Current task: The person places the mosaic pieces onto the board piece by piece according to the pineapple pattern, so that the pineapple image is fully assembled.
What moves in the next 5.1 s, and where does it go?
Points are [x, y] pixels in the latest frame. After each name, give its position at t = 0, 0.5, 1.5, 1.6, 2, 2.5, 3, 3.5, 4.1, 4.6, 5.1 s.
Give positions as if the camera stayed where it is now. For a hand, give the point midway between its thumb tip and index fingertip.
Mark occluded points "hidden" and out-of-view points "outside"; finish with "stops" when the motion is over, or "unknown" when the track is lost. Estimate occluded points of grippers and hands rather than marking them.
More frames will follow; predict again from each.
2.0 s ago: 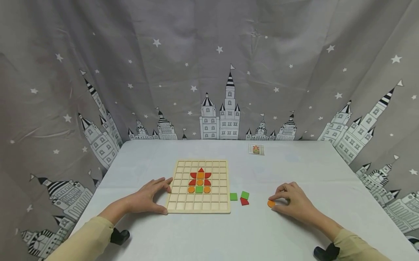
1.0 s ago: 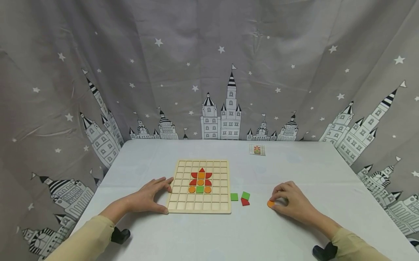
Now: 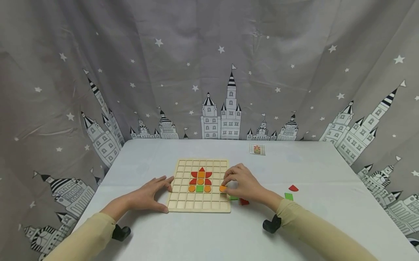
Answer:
orange round mosaic piece: [223, 189] [202, 197] stops
right hand: [215, 188] [195, 196] [193, 194] [196, 191] [215, 180] [234, 184] [241, 193] [239, 194] [241, 194] [241, 194] [241, 190]

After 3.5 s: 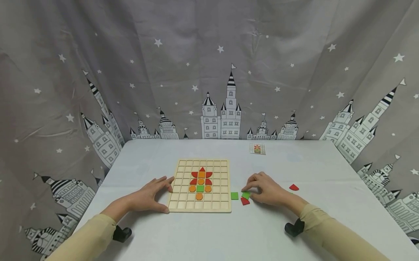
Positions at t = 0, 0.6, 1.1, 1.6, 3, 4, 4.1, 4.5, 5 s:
green square mosaic piece: [246, 195] [247, 194] [247, 194] [247, 190] [208, 196] stops
right hand: [239, 193] [241, 193] [242, 194] [241, 190] [203, 196] [204, 196] [206, 194] [223, 178] [228, 194]

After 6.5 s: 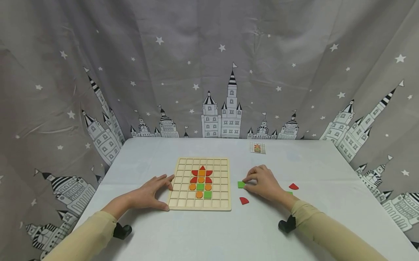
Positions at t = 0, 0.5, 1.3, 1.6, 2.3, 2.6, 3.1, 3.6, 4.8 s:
green square mosaic piece: [242, 185] [233, 182] [193, 194] stops
right hand: [236, 184] [228, 182] [189, 194] [187, 195] [187, 194] [189, 190] [216, 176] [258, 177] [284, 184]

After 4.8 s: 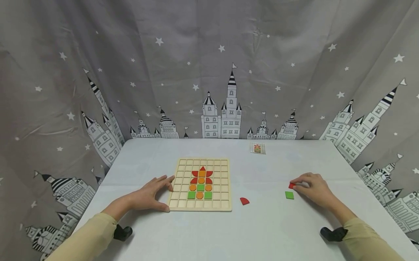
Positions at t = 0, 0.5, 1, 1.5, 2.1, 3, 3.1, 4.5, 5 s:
red quarter-circle mosaic piece: [292, 186] [289, 183] [289, 182] [288, 182] [288, 183] [235, 190] [228, 192] [207, 203] [207, 203]
right hand: [284, 184] [279, 182] [278, 182] [278, 183] [278, 183] [225, 191] [218, 194] [203, 200] [235, 183]

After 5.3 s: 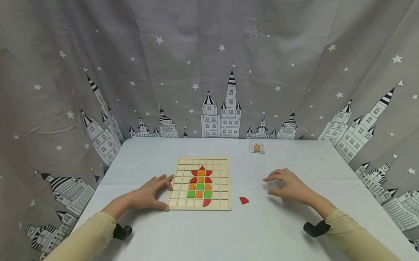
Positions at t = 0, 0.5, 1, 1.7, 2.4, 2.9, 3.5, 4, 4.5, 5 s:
green square mosaic piece: [289, 194] [288, 194] [288, 194] [287, 194] [252, 188] [216, 194] [199, 203] stops
right hand: [257, 186] [278, 193] [283, 193] [281, 194] [247, 187] [212, 193] [196, 202] [193, 201] [203, 192] [234, 193]

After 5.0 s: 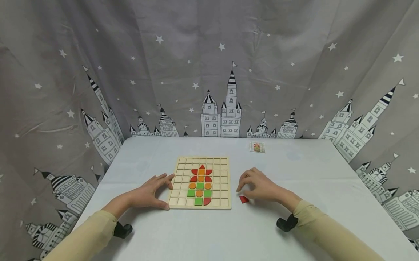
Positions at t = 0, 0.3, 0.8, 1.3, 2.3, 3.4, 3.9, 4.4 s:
red quarter-circle mosaic piece: [244, 199] [244, 200] [251, 193] [250, 193] [250, 195] [244, 192] [196, 200] [191, 201]
right hand: [234, 192] [237, 199] [240, 196] [240, 194] [244, 194] [238, 193] [192, 200] [186, 202]

